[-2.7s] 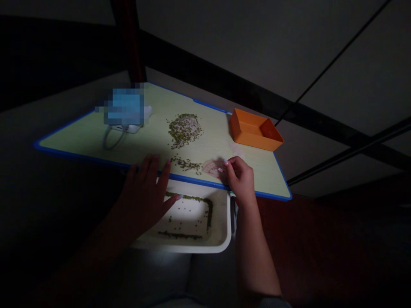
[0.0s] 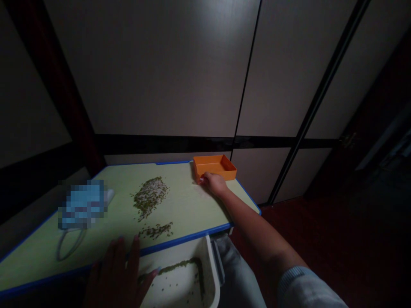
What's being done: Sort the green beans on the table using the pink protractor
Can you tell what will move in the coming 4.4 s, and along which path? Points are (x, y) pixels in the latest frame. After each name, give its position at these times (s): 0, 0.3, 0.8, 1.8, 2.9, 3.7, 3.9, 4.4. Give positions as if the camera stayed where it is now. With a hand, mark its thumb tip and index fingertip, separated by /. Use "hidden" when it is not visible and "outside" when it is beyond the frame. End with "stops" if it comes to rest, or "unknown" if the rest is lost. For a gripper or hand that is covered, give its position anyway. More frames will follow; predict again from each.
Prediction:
pink translucent protractor: (198, 182) (195, 186) (201, 192) hidden (179, 202) (143, 203) (146, 206) (161, 214)
right hand: (202, 180)/(203, 179) (199, 186)/(197, 187) (205, 188)/(203, 191) unknown

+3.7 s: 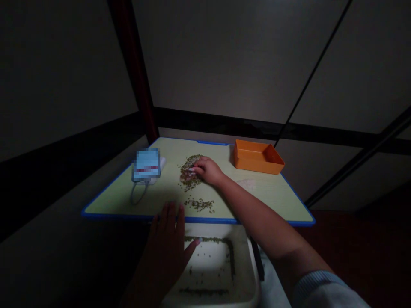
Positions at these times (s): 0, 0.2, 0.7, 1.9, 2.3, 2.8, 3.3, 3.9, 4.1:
pink translucent protractor: (188, 174) (190, 177) (203, 188) (232, 195) (237, 196) (239, 198) stops
right hand: (191, 169)/(194, 173) (193, 172)/(198, 176) (206, 180)/(211, 185) (239, 185)/(244, 194) (246, 189)/(250, 197) stops

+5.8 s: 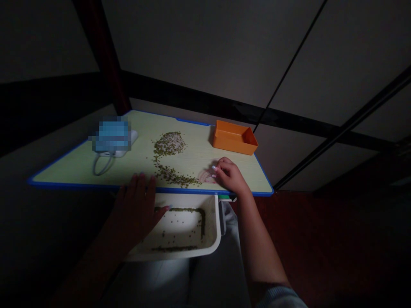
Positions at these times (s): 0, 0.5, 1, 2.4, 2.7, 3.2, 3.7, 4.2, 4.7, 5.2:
right hand: (214, 168)/(218, 175) (215, 166)/(219, 174) (213, 168)/(217, 175) (208, 166)/(212, 172) stops

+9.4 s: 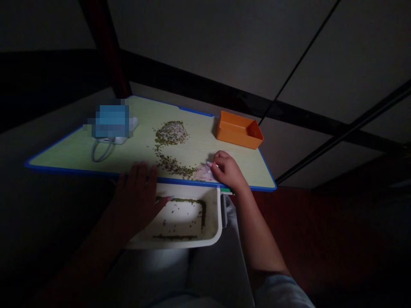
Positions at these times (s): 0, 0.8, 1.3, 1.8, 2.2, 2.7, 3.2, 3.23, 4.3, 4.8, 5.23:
pink translucent protractor: (205, 172) (206, 173) (206, 173) (206, 174) (206, 174) (206, 174) (206, 174) (206, 174) (204, 171) (210, 162) (206, 168)
right hand: (209, 164)/(216, 172) (210, 164)/(217, 173) (210, 165)/(217, 173) (210, 164)/(218, 173) (210, 165)/(218, 173) (210, 164)/(218, 173) (210, 165)/(218, 174) (210, 165)/(218, 174) (210, 163)/(216, 172) (218, 156)/(222, 165) (212, 161)/(219, 171)

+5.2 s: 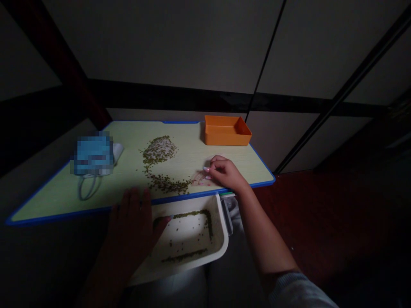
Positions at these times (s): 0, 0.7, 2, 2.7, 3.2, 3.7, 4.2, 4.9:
right hand: (204, 170)/(214, 177) (204, 170)/(210, 178) (200, 170)/(204, 178) (198, 169)/(206, 177) (198, 170)/(204, 178) stops

